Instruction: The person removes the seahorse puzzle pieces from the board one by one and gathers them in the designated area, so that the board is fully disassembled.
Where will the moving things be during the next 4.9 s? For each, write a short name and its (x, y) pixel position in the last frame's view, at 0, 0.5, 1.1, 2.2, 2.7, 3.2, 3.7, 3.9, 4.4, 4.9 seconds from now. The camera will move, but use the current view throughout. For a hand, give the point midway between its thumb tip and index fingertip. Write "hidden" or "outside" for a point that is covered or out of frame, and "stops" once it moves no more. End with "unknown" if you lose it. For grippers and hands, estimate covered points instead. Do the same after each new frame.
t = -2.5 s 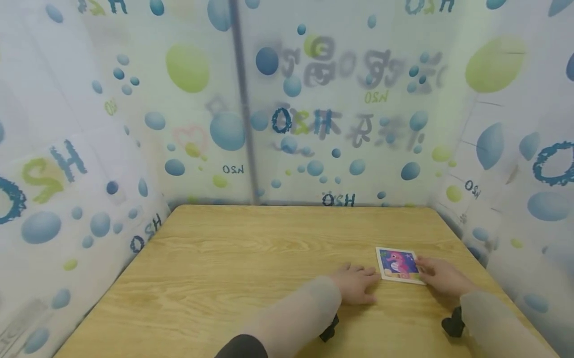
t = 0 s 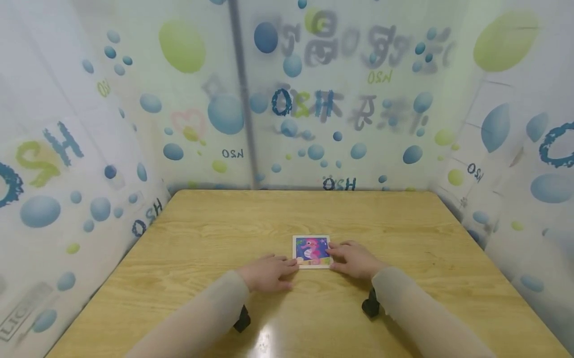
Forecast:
left hand: (292, 277) (291, 277) (301, 266) stops
right hand: (322, 259) (321, 261) (321, 260) (299, 244) (296, 243) stops

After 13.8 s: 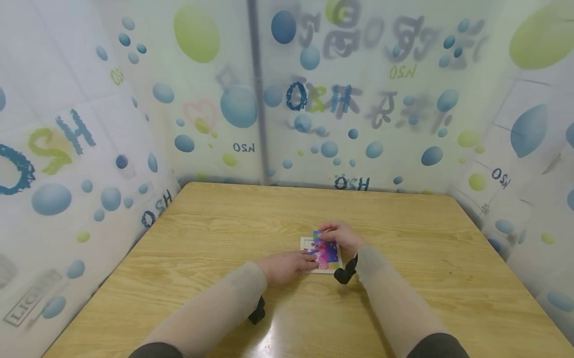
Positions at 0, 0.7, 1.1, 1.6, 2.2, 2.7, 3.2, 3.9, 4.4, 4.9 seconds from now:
blue corner puzzle piece: (317, 236) (348, 235) (358, 235) (362, 237) (363, 237) (365, 237) (366, 237) hidden hidden (366, 238)
right hand: (313, 235) (343, 232) (353, 232) (358, 235) (359, 235) (361, 235) (361, 233) (342, 227) (325, 230) (315, 237)

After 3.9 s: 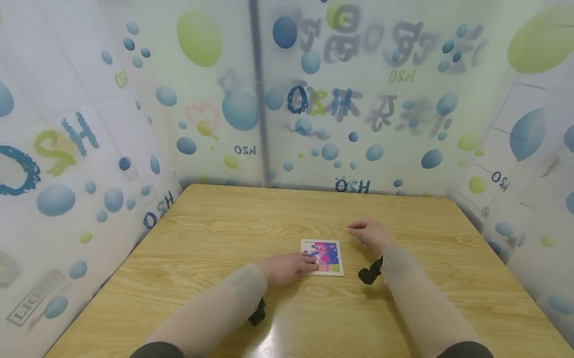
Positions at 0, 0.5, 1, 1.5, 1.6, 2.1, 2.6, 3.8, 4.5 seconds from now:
right hand: (343, 229) (325, 232) (315, 239) (307, 245) (307, 246) (307, 248) (309, 249) (312, 247) (314, 246)

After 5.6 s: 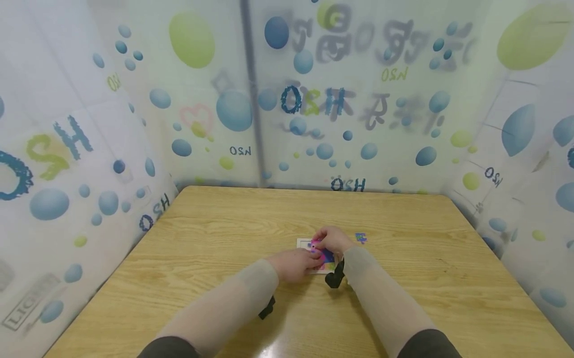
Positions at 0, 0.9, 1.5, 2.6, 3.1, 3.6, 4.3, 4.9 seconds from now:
pink seahorse-head puzzle piece: (315, 245) (314, 244) (315, 243) (369, 237) (380, 237) stops
right hand: (309, 245) (310, 244) (311, 243) (362, 235) (377, 238) (375, 238) (361, 231) (323, 239)

